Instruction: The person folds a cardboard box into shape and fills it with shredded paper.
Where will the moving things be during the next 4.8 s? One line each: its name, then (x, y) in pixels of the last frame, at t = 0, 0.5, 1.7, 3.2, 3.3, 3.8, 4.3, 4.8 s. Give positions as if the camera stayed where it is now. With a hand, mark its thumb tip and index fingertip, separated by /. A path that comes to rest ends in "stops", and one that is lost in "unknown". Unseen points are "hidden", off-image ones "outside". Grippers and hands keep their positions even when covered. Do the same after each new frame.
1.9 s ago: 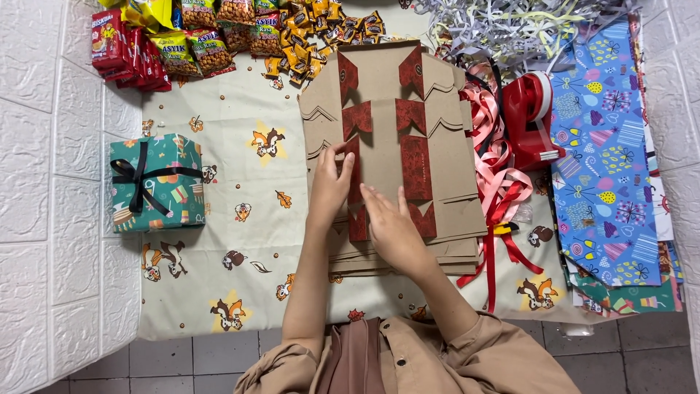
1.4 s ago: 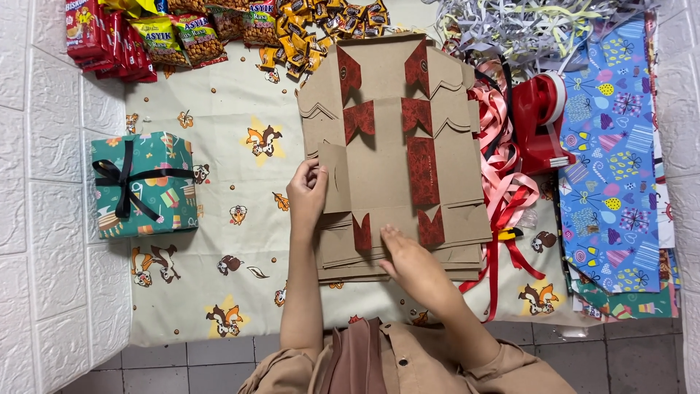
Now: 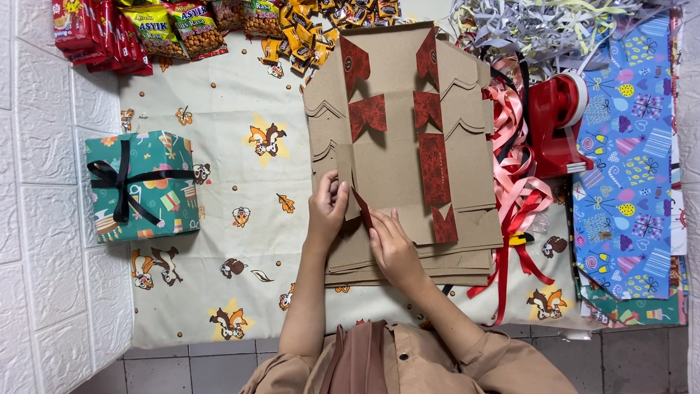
left hand: (342, 184)/(344, 174) (353, 190)/(354, 182) (358, 200)/(356, 178) (348, 211)/(349, 191) (351, 211)/(349, 192) (453, 161)/(476, 133) (469, 143)/(460, 138) (468, 159)/(458, 155)
right hand: (371, 231)/(366, 217) (367, 225)/(365, 211) (365, 224)/(364, 209) (423, 214)/(430, 182) (436, 207)/(435, 183) (468, 196)/(468, 181) (473, 200)/(477, 183) (461, 181)/(474, 192)

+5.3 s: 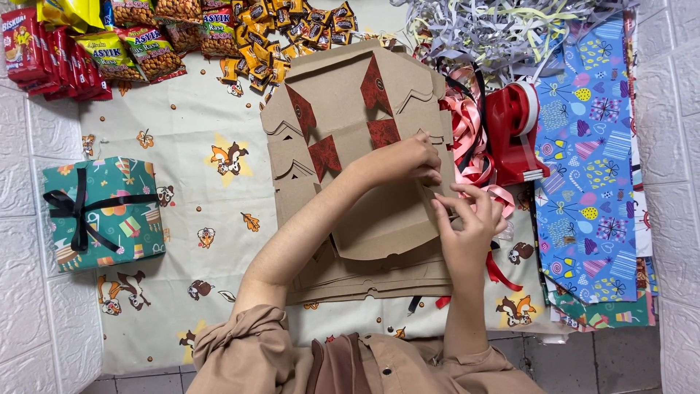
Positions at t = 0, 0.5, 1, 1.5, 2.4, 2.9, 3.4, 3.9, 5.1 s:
brown cardboard box with red flaps: (361, 151) (359, 152) (361, 152) (369, 152) (374, 158) (368, 150) (362, 152) (360, 152) (362, 163)
left hand: (440, 183)/(432, 180) (441, 172)/(443, 171) (382, 140)/(391, 129) (311, 197)/(307, 169) (350, 197)/(329, 173) (330, 206)/(324, 206) (315, 206)/(321, 217) (314, 209)/(313, 226) (323, 204)/(311, 188)
right hand: (431, 200)/(436, 199) (422, 200)/(449, 163) (438, 194)/(436, 175) (429, 197)/(435, 175) (402, 200)/(427, 165) (371, 141)/(364, 122) (344, 147)/(335, 129) (329, 160)/(328, 164) (343, 203)/(335, 202)

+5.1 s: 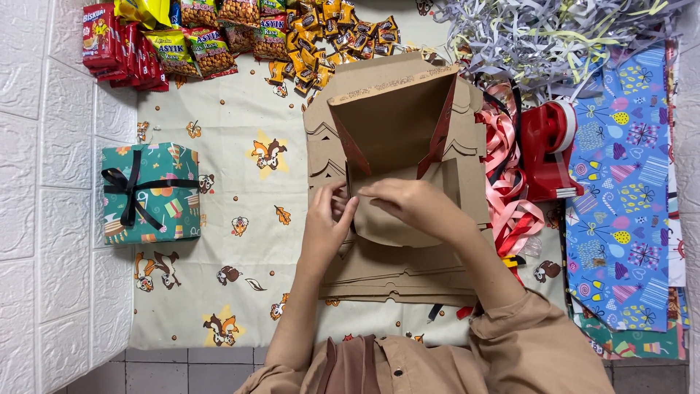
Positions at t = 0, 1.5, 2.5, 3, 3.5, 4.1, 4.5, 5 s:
brown cardboard box with red flaps: (396, 162) (396, 152) (394, 148) (392, 146) (396, 152) (396, 153) (400, 159) (401, 157)
left hand: (353, 199)/(343, 183) (430, 138)/(430, 142) (449, 144)/(448, 139) (460, 136)/(448, 133) (459, 146)/(451, 151) (454, 158)/(459, 160) (449, 177)/(466, 171) (354, 174)/(339, 154)
right hand: (376, 199)/(367, 197) (443, 198)/(459, 165) (464, 193)/(461, 170) (462, 192)/(460, 170) (459, 191)/(457, 171) (458, 190)/(455, 168) (460, 192)/(460, 169) (442, 185)/(434, 175)

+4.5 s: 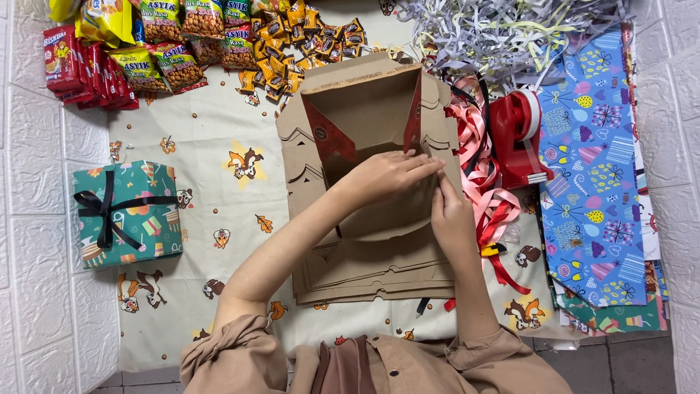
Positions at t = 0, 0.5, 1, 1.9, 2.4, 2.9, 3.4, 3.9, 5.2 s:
brown cardboard box with red flaps: (374, 159) (374, 157) (371, 159) (368, 173) (364, 172) (358, 168) (364, 184) stops
left hand: (422, 172)/(438, 165) (330, 176)/(314, 158) (329, 193)/(327, 158) (329, 220)/(312, 189) (326, 225)/(312, 187) (323, 216)/(309, 179) (350, 267)/(341, 227) (351, 275)/(349, 245) (486, 64)/(493, 30)
right hand: (435, 186)/(434, 164) (417, 180)/(408, 171) (374, 161)/(354, 142) (425, 191)/(427, 163) (413, 198)/(416, 163) (410, 191)/(413, 158) (408, 254)/(419, 193) (406, 273)/(407, 224) (529, 43)/(515, 24)

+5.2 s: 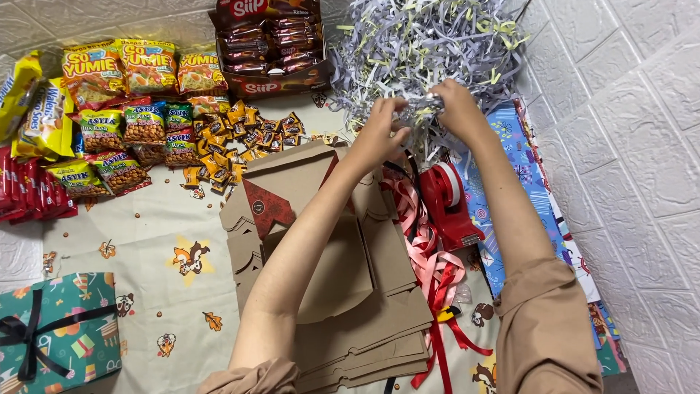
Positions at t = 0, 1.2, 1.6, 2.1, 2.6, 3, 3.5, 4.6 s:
handful of shredded paper: (416, 107) (380, 91) (304, 114) (324, 243) (328, 271) (336, 265) (337, 280) (333, 274)
left hand: (410, 131)/(410, 106) (383, 131)/(384, 119) (334, 167)/(335, 150) (324, 258)/(324, 236) (284, 286)/(304, 261) (315, 292)/(320, 294) (302, 289)/(310, 287) (349, 298)/(346, 269)
right hand: (442, 110)/(429, 98) (439, 126)/(434, 105) (438, 125)/(439, 115) (384, 211)/(379, 195) (357, 279)/(337, 268) (359, 277)/(340, 264) (377, 252)/(361, 241) (366, 272)/(356, 267)

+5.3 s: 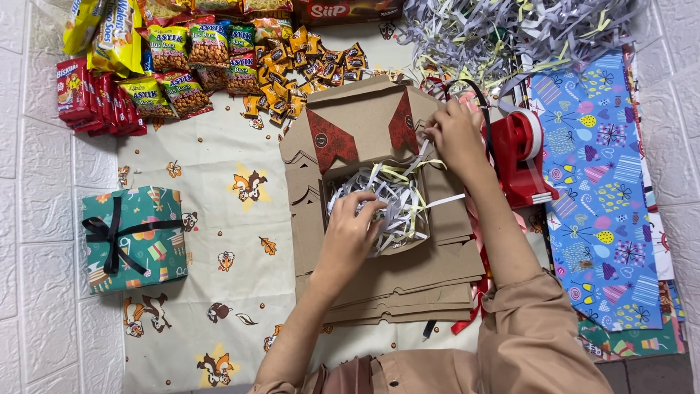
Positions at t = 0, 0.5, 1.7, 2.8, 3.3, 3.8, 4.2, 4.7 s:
handful of shredded paper: (383, 204) (382, 206) (374, 212) (373, 209) (370, 209) stops
left hand: (379, 222)/(384, 207) (365, 211)/(371, 194) (368, 223)/(370, 207) (357, 261)/(355, 256) (367, 254)/(368, 244) (352, 243)/(354, 227) (353, 246)/(358, 233) (349, 246)/(355, 246)
right hand: (426, 131)/(432, 129) (407, 189)/(392, 183) (397, 207)/(382, 191) (381, 254)/(372, 253) (396, 233)/(378, 226) (437, 245)/(425, 244) (400, 240)/(400, 239) (373, 243)/(355, 232)

